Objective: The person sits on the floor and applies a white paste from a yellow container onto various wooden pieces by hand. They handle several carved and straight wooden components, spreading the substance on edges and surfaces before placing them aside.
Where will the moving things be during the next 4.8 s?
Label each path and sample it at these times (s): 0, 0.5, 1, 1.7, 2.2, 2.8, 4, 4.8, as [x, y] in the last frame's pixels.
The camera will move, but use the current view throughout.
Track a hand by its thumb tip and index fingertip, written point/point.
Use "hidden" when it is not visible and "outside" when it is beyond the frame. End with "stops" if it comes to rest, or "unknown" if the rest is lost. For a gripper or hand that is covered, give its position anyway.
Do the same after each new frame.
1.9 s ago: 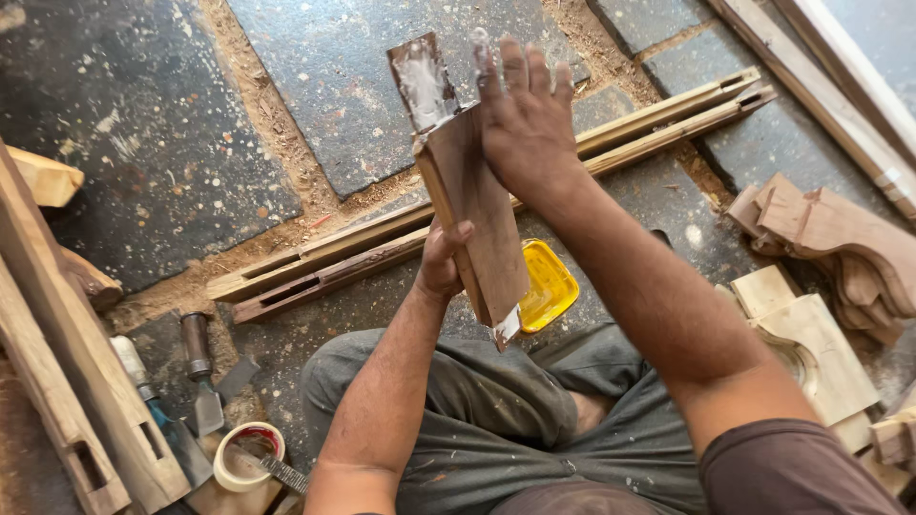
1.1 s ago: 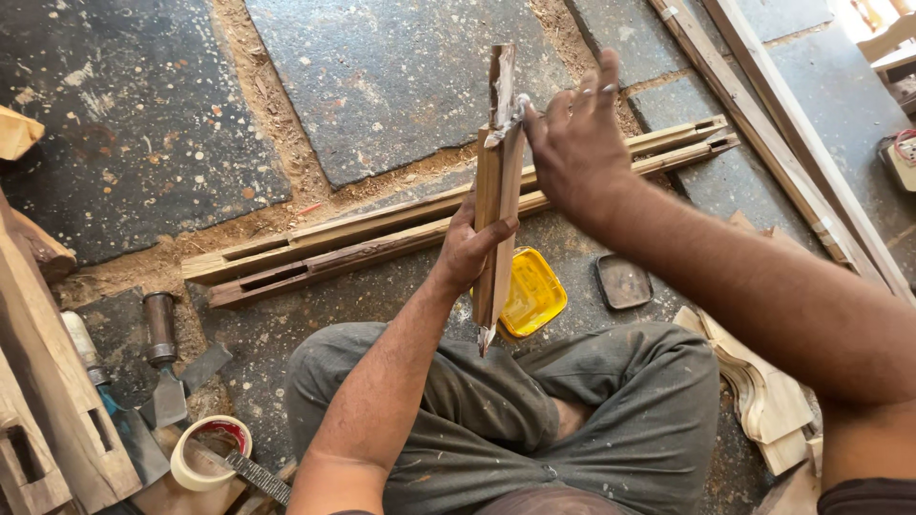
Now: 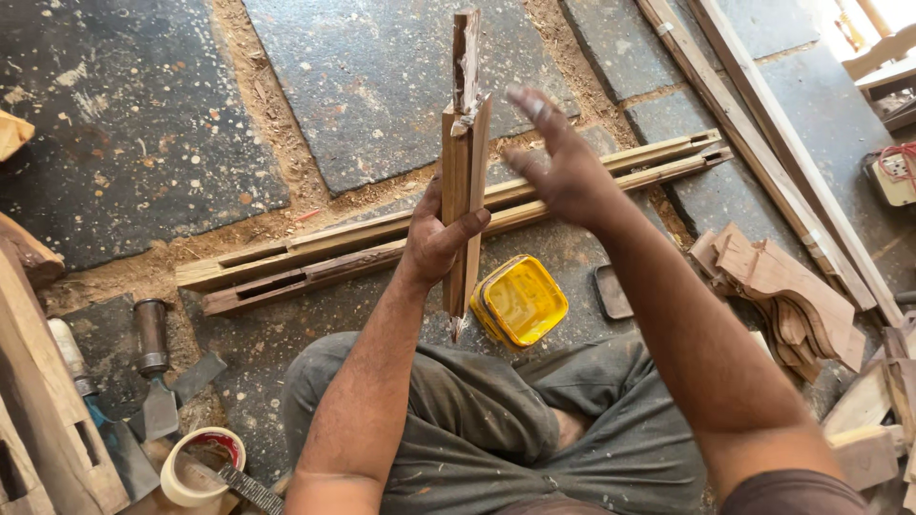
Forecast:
dark wooden board with tenons: [464, 183] [471, 185] [479, 194] [488, 201] [474, 183] [491, 191] [487, 194] [420, 162]
left hand: [484, 217]/[470, 160] [493, 225]/[477, 164] [499, 234]/[486, 174] [507, 247]/[484, 168] [492, 243]/[459, 162] [501, 252]/[474, 168] [496, 257]/[480, 175] [434, 200]/[427, 157]
right hand: [498, 146]/[510, 84] [529, 160]/[522, 108] [553, 164]/[538, 106] [574, 169]/[529, 129] [603, 180]/[609, 190] [554, 116]/[579, 80] [520, 197]/[525, 157] [714, 231]/[639, 218]

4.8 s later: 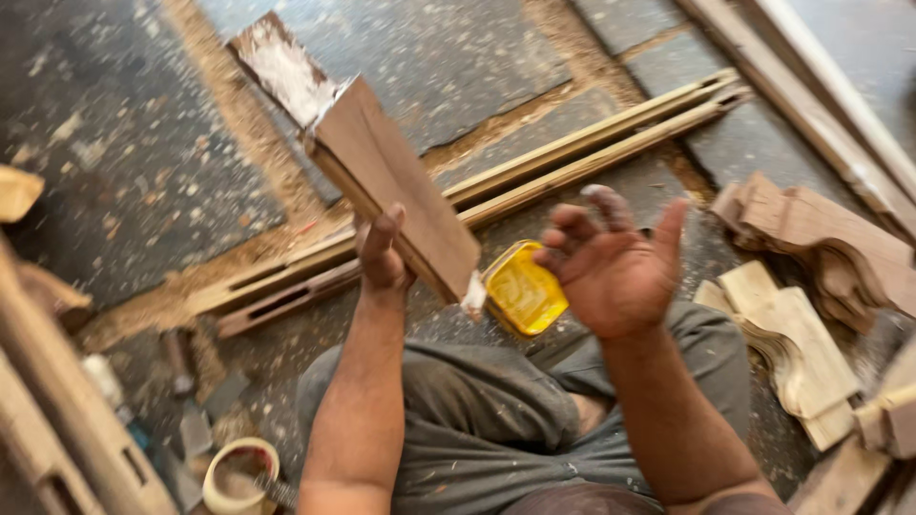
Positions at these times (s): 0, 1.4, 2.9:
dark wooden board with tenons: [384, 179] [344, 218] [357, 202]
left hand: [399, 215]/[394, 171] [313, 259]/[271, 128] [340, 237]/[361, 246]
right hand: [687, 207]/[598, 206] [466, 309]/[459, 287] [415, 225]/[404, 235]

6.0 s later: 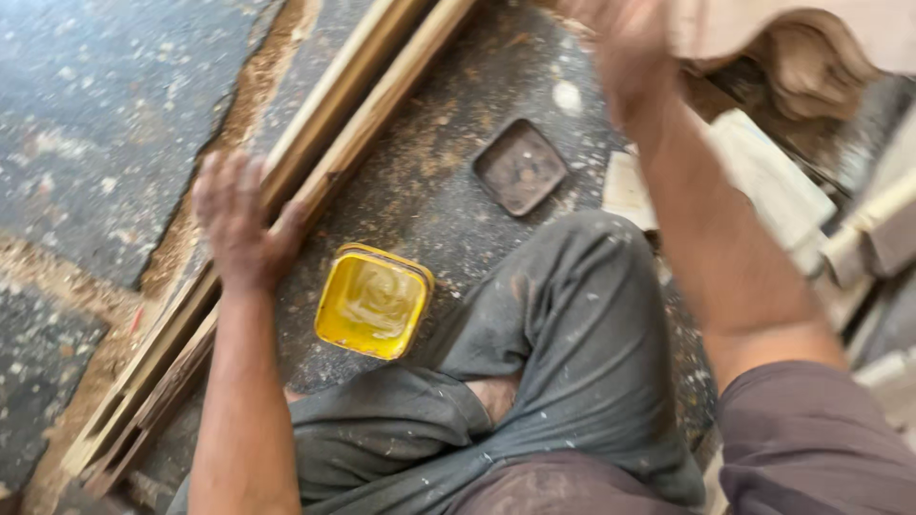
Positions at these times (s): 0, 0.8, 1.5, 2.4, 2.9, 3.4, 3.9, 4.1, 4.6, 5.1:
yellow plastic paste container: [374, 300] [379, 303] [355, 325] [383, 314] stops
curved reddish wooden piece: [801, 11] hidden hidden [606, 123] [171, 338] [196, 325] [140, 314] stops
left hand: [301, 206]/[258, 166] [316, 324]/[320, 310] [307, 337]/[302, 314] [234, 338]/[233, 312] [156, 361]/[179, 319] [154, 326]/[172, 342] [225, 187]/[189, 157] outside outside outside
right hand: [544, 88]/[552, 45] [452, 345]/[440, 316] [614, 186]/[639, 152] [596, 256]/[584, 231] [406, 359]/[397, 335] [477, 276]/[457, 254] [455, 317]/[435, 284] [457, 298]/[430, 273] [488, 294]/[470, 272] [473, 274]/[459, 253]

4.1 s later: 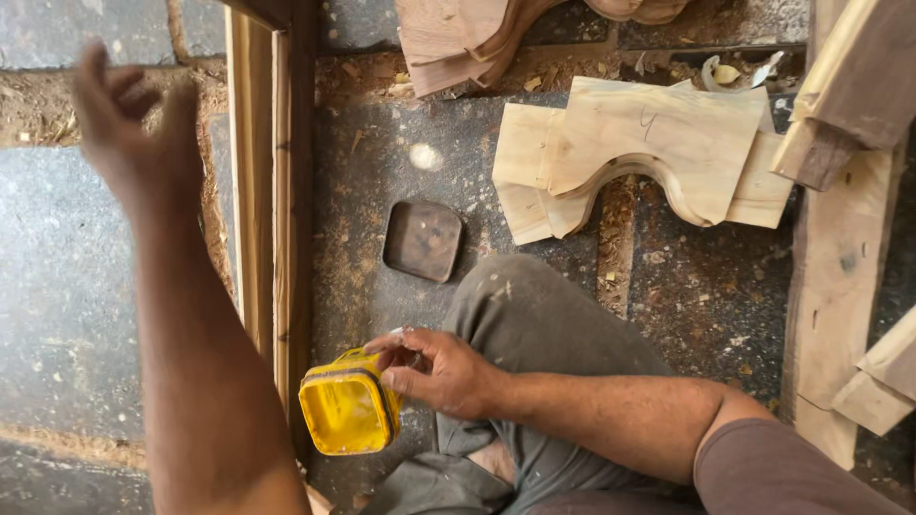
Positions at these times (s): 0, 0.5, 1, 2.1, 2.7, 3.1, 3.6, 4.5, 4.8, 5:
yellow plastic paste container: [349, 408] [349, 408] [349, 408] [298, 409] [303, 403] [321, 392] [350, 403] stops
curved reddish wooden piece: [216, 418] [216, 418] [216, 418] [216, 418] [216, 418] [216, 418] [216, 418] [218, 419] [207, 443] [210, 473]
left hand: [182, 96]/[102, 52] outside [107, 31]/[102, 62] [297, 403]/[275, 382] [297, 410]/[291, 373] [317, 393]/[312, 362] [153, 463]/[142, 459] [208, 391]/[185, 399] [201, 403]/[175, 407] unknown
right hand: [387, 377]/[368, 353] [422, 359]/[406, 339] [407, 342]/[393, 323] [350, 386]/[364, 373] [381, 360]/[386, 348] [380, 364]/[388, 351] [345, 441]/[325, 410] [262, 442]/[244, 419] [282, 422]/[254, 390] [373, 373]/[354, 326]

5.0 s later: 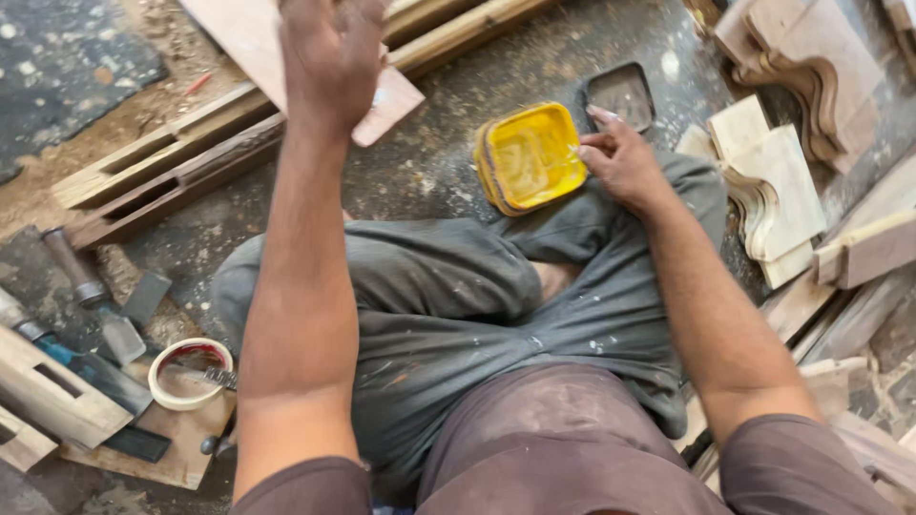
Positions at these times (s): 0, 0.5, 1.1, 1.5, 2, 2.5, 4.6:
yellow plastic paste container: [531, 157] [533, 158] [530, 164] [523, 174] [534, 175] [540, 176] [449, 132]
curved reddish wooden piece: [272, 50] [272, 50] [272, 50] [272, 50] [272, 50] [272, 50] [355, 82]
right hand: [581, 145]/[592, 103] [572, 145]/[583, 96] [512, 173]/[523, 165] [496, 191]/[501, 177] [501, 211]/[502, 221] [500, 187]/[499, 199] [372, 186]/[364, 115]

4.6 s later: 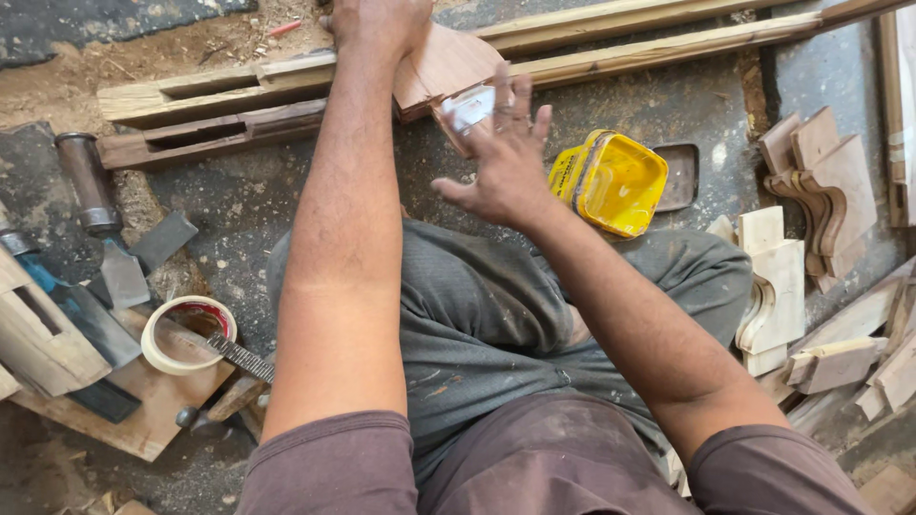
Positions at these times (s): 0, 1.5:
right hand: [441, 188]/[457, 110] [503, 195]/[532, 93]

